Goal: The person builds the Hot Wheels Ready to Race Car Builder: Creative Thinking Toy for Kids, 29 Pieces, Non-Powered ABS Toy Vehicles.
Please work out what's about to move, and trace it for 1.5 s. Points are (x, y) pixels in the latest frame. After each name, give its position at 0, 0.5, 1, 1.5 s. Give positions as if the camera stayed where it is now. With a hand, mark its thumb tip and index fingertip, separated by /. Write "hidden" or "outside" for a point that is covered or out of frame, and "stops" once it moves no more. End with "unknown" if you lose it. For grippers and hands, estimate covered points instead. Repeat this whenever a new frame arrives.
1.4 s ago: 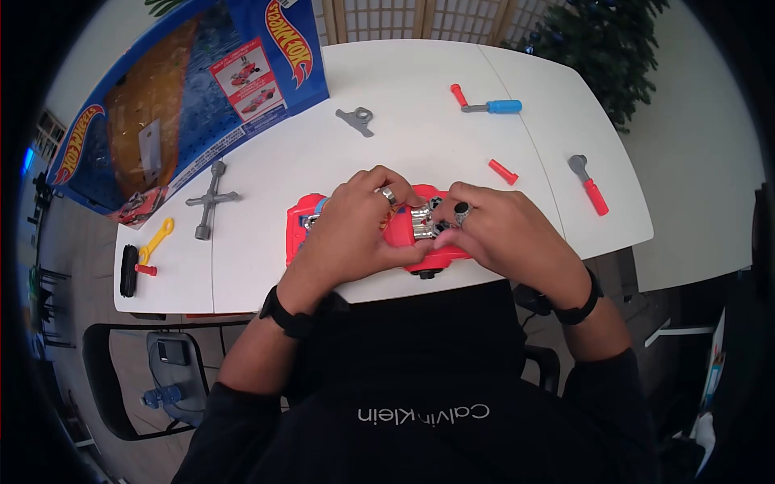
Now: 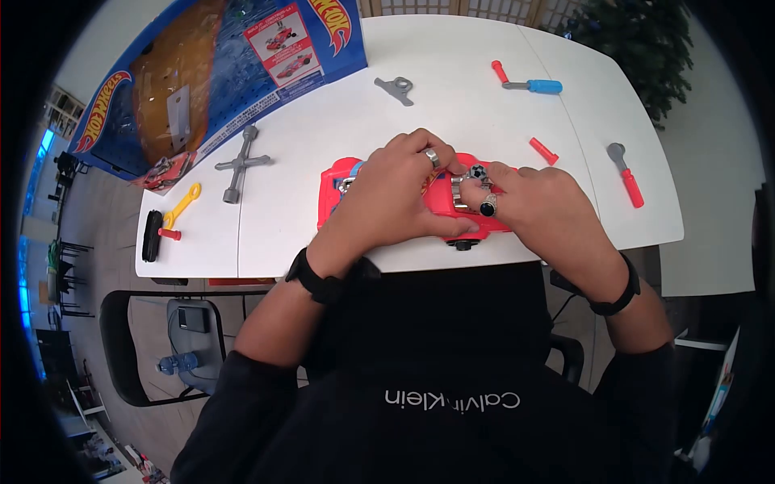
left hand: (461, 224)/(447, 173) (462, 219)/(446, 173) (464, 221)/(449, 169) (103, 155)/(117, 115)
right hand: (506, 195)/(482, 188) (495, 201)/(484, 186) (483, 201)/(492, 178) (599, 174)/(622, 179)

